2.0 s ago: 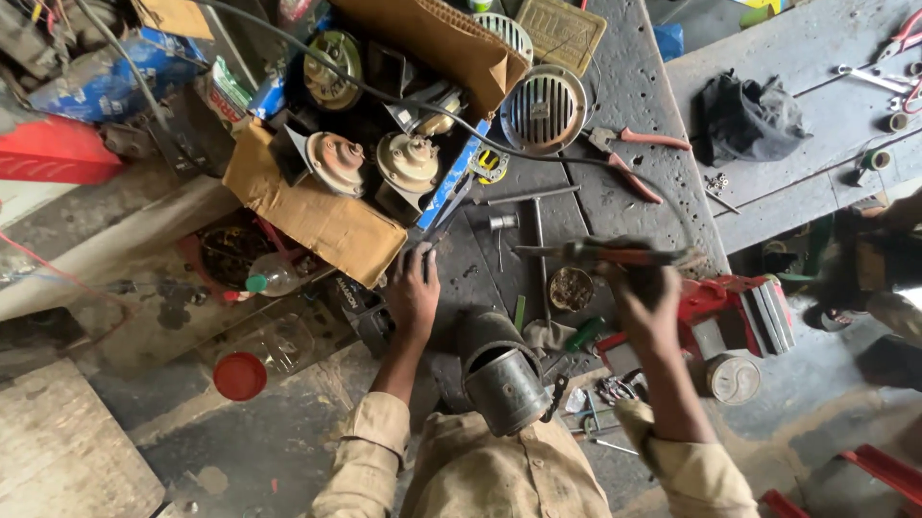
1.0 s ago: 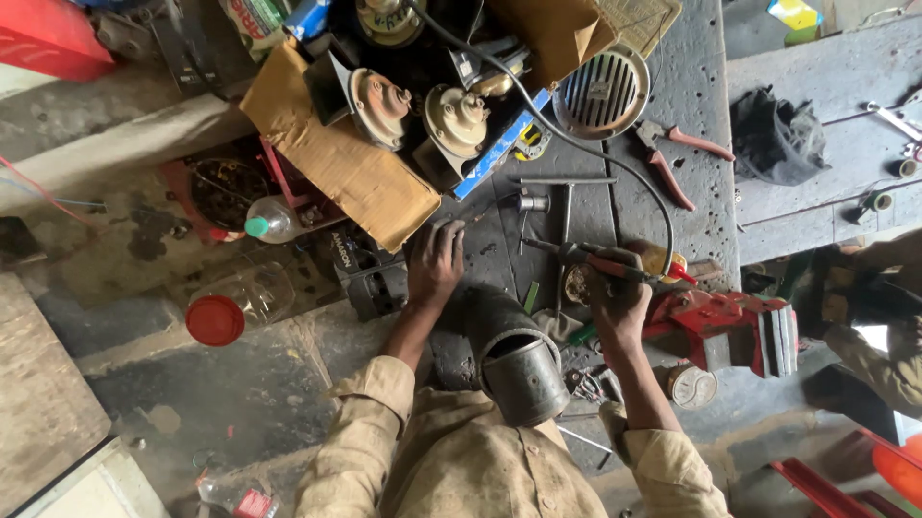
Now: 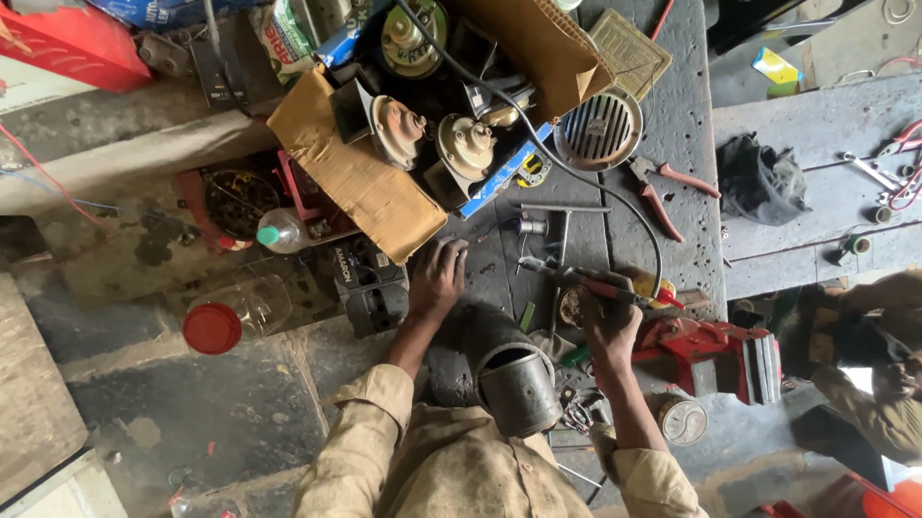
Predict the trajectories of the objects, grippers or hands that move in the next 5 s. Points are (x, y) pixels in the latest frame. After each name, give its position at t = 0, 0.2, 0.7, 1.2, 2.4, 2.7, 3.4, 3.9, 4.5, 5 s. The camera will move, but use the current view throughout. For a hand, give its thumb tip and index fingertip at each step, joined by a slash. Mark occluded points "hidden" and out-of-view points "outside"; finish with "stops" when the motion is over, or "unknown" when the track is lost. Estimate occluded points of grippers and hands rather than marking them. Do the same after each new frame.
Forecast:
corded soldering iron with red handle: (591, 282) (594, 287) (593, 291) (590, 293) (600, 290) (595, 286) (552, 273) (542, 272) stops
left hand: (474, 234)/(472, 224) (475, 235)/(473, 226) (476, 237)/(473, 227) (475, 237)/(473, 228) (479, 237)/(476, 227) (478, 238)/(475, 229) (480, 238)/(477, 230) (474, 234)/(469, 214) (472, 232)/(461, 205) (474, 231)/(462, 203)
right hand: (577, 286)/(589, 271) (578, 289)/(587, 273) (585, 308)/(617, 288) (575, 303)/(585, 272) (578, 293)/(602, 264) (577, 279)/(588, 266) (545, 280)/(600, 237) (529, 265)/(546, 251) stops

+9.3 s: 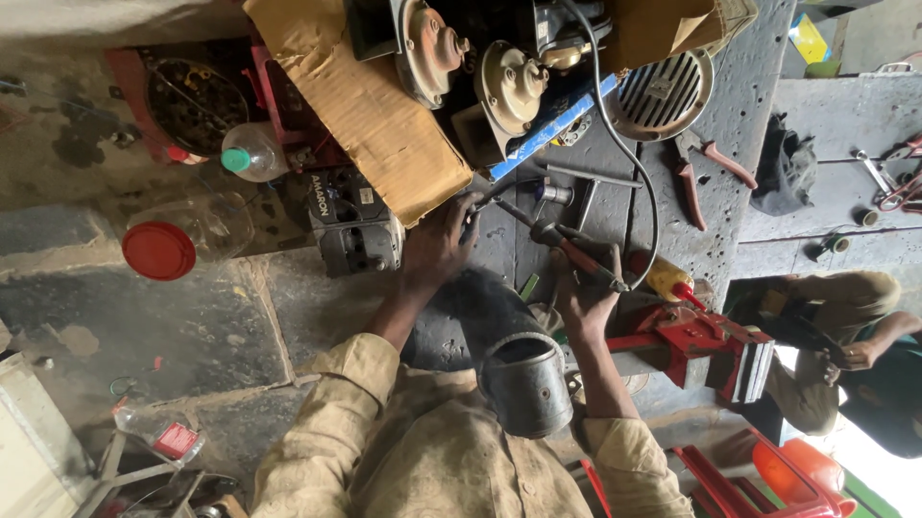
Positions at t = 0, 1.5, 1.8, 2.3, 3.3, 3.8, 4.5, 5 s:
corded soldering iron with red handle: (559, 242) (623, 269) (630, 271) (625, 263) (638, 273) (635, 277) (637, 278) (629, 273)
left hand: (497, 197)/(496, 162) (499, 180)/(493, 165) (508, 184)/(497, 175) (511, 198)/(505, 184) (514, 228)/(510, 213) (516, 235)/(511, 220) (516, 232)/(508, 216) (515, 229)/(509, 212)
right hand: (553, 235)/(571, 218) (611, 267)/(638, 248) (617, 267)/(643, 249) (619, 255)/(651, 240) (630, 269)/(640, 255) (628, 274)/(636, 264) (633, 275)/(641, 263) (621, 271)/(637, 256)

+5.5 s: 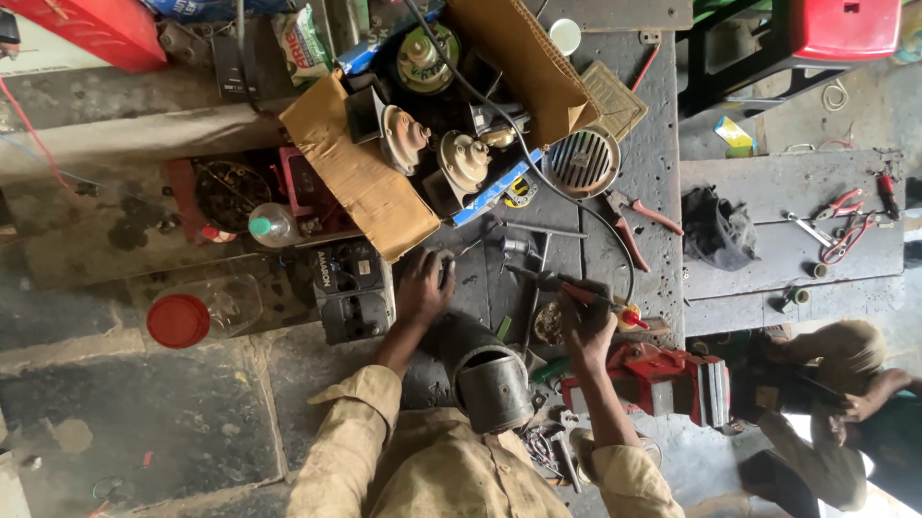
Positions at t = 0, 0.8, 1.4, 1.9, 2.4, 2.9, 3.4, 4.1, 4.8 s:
corded soldering iron with red handle: (565, 286) (558, 285) (575, 299) (576, 315) (576, 325) (578, 334) (593, 357) (582, 340) (581, 347)
left hand: (463, 247)/(459, 237) (461, 244)/(456, 236) (462, 248)/(458, 240) (473, 252)/(464, 246) (482, 259)/(476, 247) (475, 263)/(469, 248) (478, 273)/(467, 253) (475, 267)/(469, 253) (461, 271)/(461, 254)
right hand: (557, 282)/(566, 272) (553, 279)/(557, 270) (563, 296)/(571, 280) (555, 308)/(564, 304) (560, 322)/(570, 320) (564, 324)/(574, 319) (571, 331)/(584, 328) stops

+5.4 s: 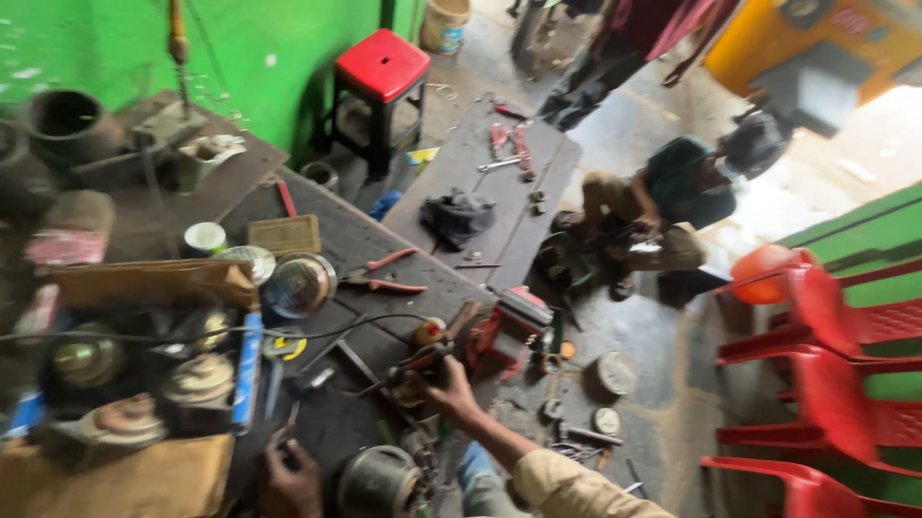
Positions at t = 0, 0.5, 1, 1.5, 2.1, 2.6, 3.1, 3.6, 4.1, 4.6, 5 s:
corded soldering iron with red handle: (415, 366) (412, 364) (412, 368) (388, 366) (365, 367) (362, 365) (364, 361) (359, 360) (349, 369) (323, 380) (310, 378)
left hand: (285, 412)/(277, 405) (288, 414)/(276, 406) (286, 411)/(272, 406) (271, 422)/(260, 409) (264, 422)/(253, 406) (261, 419)/(249, 405) (262, 419)/(250, 403) (258, 417)/(246, 404) (260, 418)/(247, 406) (249, 416)/(243, 410) (240, 408)/(235, 408)
right hand: (395, 366)/(403, 357) (390, 364)/(398, 356) (391, 370)/(392, 349) (371, 365)/(377, 348) (343, 362)/(354, 345) (340, 362)/(354, 347) (340, 356)/(360, 339) (336, 357)/(355, 338) (326, 366)/(337, 353) (300, 375)/(314, 361) (287, 376)/(307, 357)

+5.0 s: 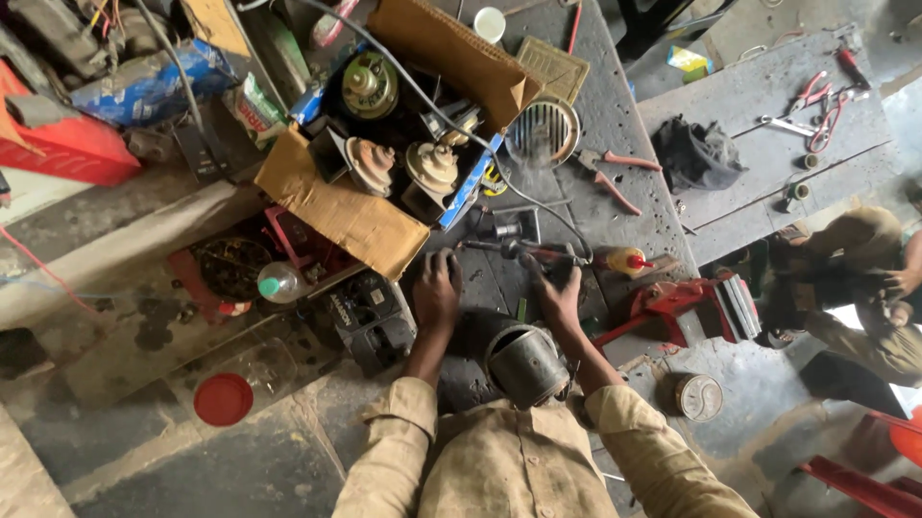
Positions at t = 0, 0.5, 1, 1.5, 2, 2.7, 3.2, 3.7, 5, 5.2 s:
corded soldering iron with red handle: (529, 250) (521, 249) (521, 249) (519, 249) (519, 250) (517, 249) (519, 249) (519, 248) (537, 255) (564, 266)
right hand: (515, 235)/(534, 228) (506, 234)/(519, 232) (505, 235)/(517, 232) (509, 236)/(534, 228) (504, 239)/(517, 230) (502, 238)/(516, 231) (507, 241)/(516, 230) (508, 245)/(516, 235) (530, 248)/(539, 240) (552, 258)/(564, 248)

